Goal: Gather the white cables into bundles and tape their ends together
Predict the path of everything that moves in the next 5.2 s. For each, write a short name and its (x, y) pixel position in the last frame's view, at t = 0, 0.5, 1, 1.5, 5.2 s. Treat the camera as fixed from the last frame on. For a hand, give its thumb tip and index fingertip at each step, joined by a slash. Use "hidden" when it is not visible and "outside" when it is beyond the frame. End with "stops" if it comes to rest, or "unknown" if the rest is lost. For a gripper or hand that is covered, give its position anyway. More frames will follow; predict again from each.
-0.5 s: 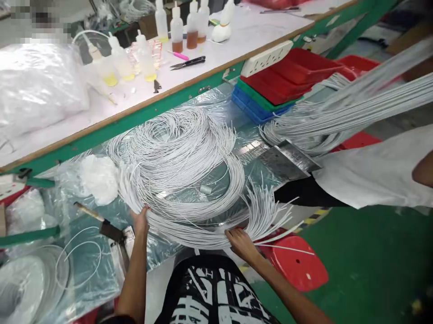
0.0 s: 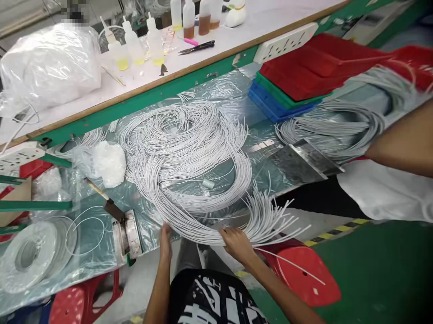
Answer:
bundle of white cables: (192, 239) (196, 263) (188, 227) (189, 177) outside

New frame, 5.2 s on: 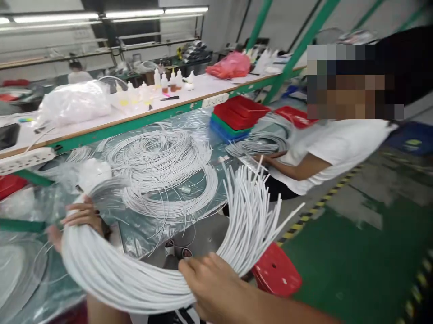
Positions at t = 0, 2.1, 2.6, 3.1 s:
bundle of white cables: (139, 288) (156, 230) (165, 230) hidden
left hand: (65, 216)/(87, 197) (130, 205)/(130, 208) (132, 207)/(134, 213) unknown
right hand: (192, 300)/(181, 281) (177, 231)/(179, 230) (180, 230)/(181, 228) (132, 169)/(130, 164)

